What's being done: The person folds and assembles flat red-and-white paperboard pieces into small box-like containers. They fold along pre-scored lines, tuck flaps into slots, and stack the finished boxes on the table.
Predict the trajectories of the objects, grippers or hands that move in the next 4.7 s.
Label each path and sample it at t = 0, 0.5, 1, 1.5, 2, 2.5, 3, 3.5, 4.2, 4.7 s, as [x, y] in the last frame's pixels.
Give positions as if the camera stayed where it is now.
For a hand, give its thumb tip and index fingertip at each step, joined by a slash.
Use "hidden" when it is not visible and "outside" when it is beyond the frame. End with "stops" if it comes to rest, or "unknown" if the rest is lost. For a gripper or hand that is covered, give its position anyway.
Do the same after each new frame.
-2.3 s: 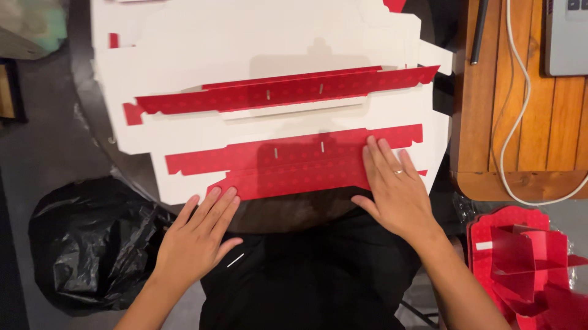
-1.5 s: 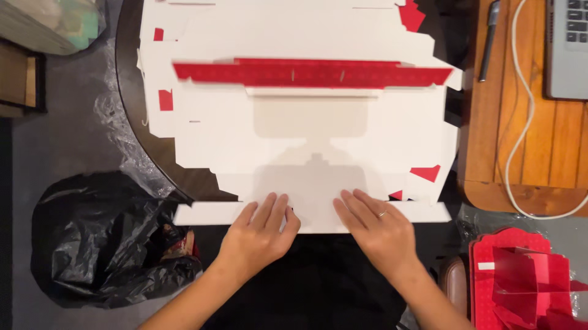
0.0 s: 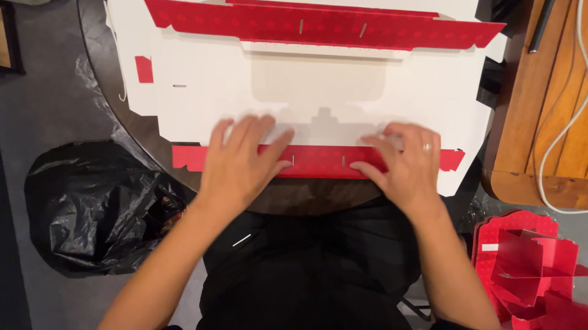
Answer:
red-and-white paperboard box blank: [317, 96] [313, 99] [315, 96] [320, 96] [322, 87] [319, 95] [320, 87] [313, 100] [317, 90] [318, 112]
left hand: [283, 161]/[282, 138] [294, 201]/[295, 176] [265, 208]/[254, 173] [282, 186]/[287, 153] [281, 188]/[288, 178] [283, 200]/[292, 185] [293, 164]/[284, 155] [290, 201]/[300, 176] [284, 179]/[286, 150] [279, 199]/[293, 188]
right hand: [360, 165]/[371, 141] [298, 206]/[308, 179] [341, 211]/[355, 173] [366, 183]/[411, 148] [366, 180]/[361, 176] [356, 194]/[348, 185] [349, 160]/[355, 145] [308, 206]/[311, 174] [375, 187]/[408, 162] [370, 207]/[368, 199]

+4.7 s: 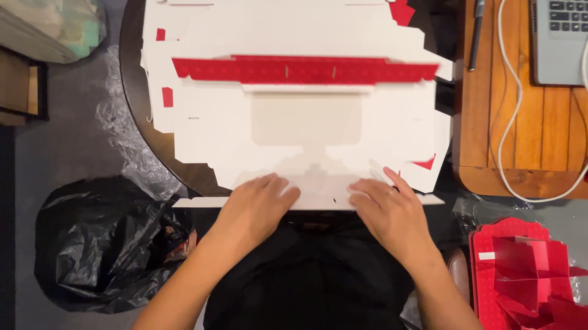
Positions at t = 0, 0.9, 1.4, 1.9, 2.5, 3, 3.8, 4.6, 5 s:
left hand: [278, 203]/[289, 192] [289, 156]/[279, 145] [288, 184]/[294, 161] [282, 183]/[289, 168] [300, 189]/[303, 173] [305, 183]/[293, 181] [286, 183]/[286, 182] [295, 184]/[290, 180] [319, 180]/[294, 162]
right hand: [360, 207]/[357, 198] [337, 174]/[340, 129] [339, 176]/[333, 156] [333, 185]/[335, 162] [333, 185]/[331, 170] [330, 185]/[334, 172] [332, 184]/[334, 172] [318, 187]/[342, 173] [314, 172]/[339, 160]

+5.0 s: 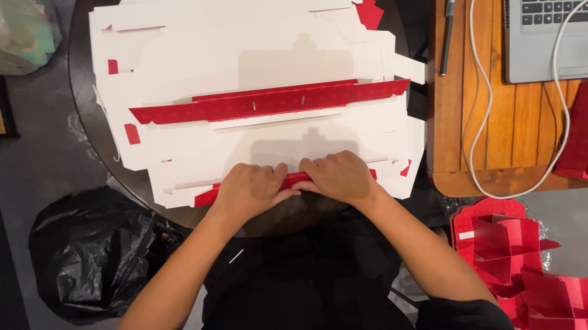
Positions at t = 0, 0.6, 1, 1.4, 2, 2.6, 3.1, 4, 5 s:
red-and-white paperboard box blank: [280, 145] [281, 147] [283, 147] [283, 145] [283, 141] [281, 141] [282, 141] [280, 141] [300, 130]
left hand: [299, 194]/[273, 177] [289, 192]/[273, 189] [269, 197]/[266, 196] [270, 201]/[251, 197] [272, 196]/[252, 191] [274, 196]/[252, 190] [274, 194]/[255, 188] [270, 197]/[259, 183] [248, 111]/[237, 69]
right hand: [295, 186]/[318, 171] [288, 188]/[302, 188] [284, 195]/[299, 193] [383, 204]/[389, 202] [396, 164]/[406, 156] [384, 155]/[395, 137] [381, 152]/[392, 132] [364, 181]/[376, 178] [358, 119]/[374, 88]

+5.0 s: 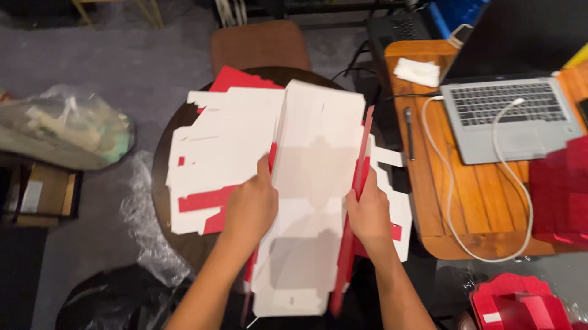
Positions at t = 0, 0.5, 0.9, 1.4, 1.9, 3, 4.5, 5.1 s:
red-and-white paperboard box blank: [308, 202] [303, 230] [300, 232] [301, 236] [300, 238] [303, 234] [303, 224] [303, 220]
left hand: [269, 188]/[263, 160] [258, 172]/[254, 145] [267, 162]/[272, 153] [286, 155]/[277, 158] [276, 161]/[294, 141] [288, 163]/[280, 166] [282, 184]/[256, 177] [283, 173]/[259, 167]
right hand: [354, 194]/[363, 171] [333, 182]/[341, 150] [324, 167]/[320, 153] [318, 167]/[312, 158] [318, 167]/[309, 155] [324, 160]/[329, 147] [347, 177]/[352, 168] [343, 169]/[348, 164]

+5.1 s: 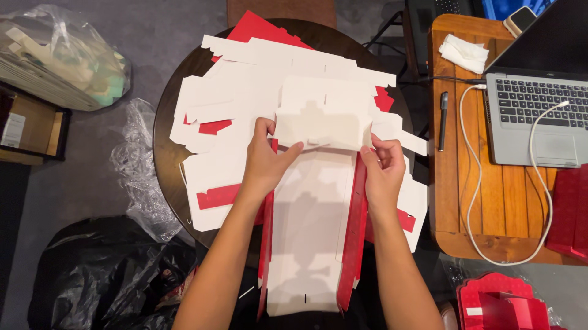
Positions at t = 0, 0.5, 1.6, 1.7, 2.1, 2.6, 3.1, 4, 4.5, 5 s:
red-and-white paperboard box blank: [314, 197] [322, 203] [318, 208] [319, 209] [316, 209] [320, 207] [371, 221] [361, 188] [346, 198] [378, 221]
left hand: [302, 144]/[275, 133] [307, 158]/[283, 145] [302, 169]/[285, 156] [302, 167]/[285, 157] [300, 163]/[283, 160] [305, 164]/[285, 161] [364, 227]/[318, 202] [320, 195]/[300, 144] [314, 201]/[293, 150] [350, 242]/[323, 213]
right hand: [365, 149]/[371, 144] [375, 163]/[387, 155] [382, 177]/[386, 169] [380, 176]/[384, 169] [376, 170]/[380, 167] [379, 172]/[389, 171] [438, 213]/[443, 207] [434, 177]/[440, 174] [417, 181]/[441, 156] [413, 239]/[441, 233]

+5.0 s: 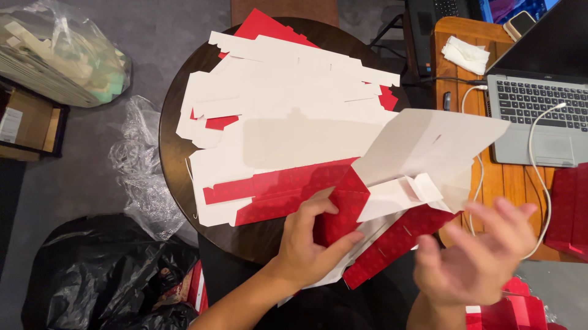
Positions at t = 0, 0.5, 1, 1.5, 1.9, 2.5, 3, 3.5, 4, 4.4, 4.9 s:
red-and-white paperboard box blank: [386, 215] [389, 210] [336, 194] [335, 198] [336, 197] [334, 196] [342, 188] [351, 186] [343, 190] [331, 203] [335, 199]
left hand: [358, 236]/[331, 207] [343, 220]/[322, 193] [284, 171]/[280, 163] [279, 182]/[273, 173] [279, 182]/[272, 173] [281, 183]/[272, 174] [301, 163]/[290, 139] [321, 155]/[318, 148] [310, 150]/[298, 123] [300, 152]/[300, 139] [311, 165]/[300, 135]
right hand: [422, 232]/[450, 225] [460, 237]/[509, 188] [385, 199]/[411, 167] [382, 204]/[400, 185] [377, 202]/[402, 180] [379, 199]/[394, 200] [397, 176]/[414, 157] [420, 167]/[422, 163] [403, 161]/[415, 157] [394, 167]/[397, 155] [385, 170]/[401, 145]

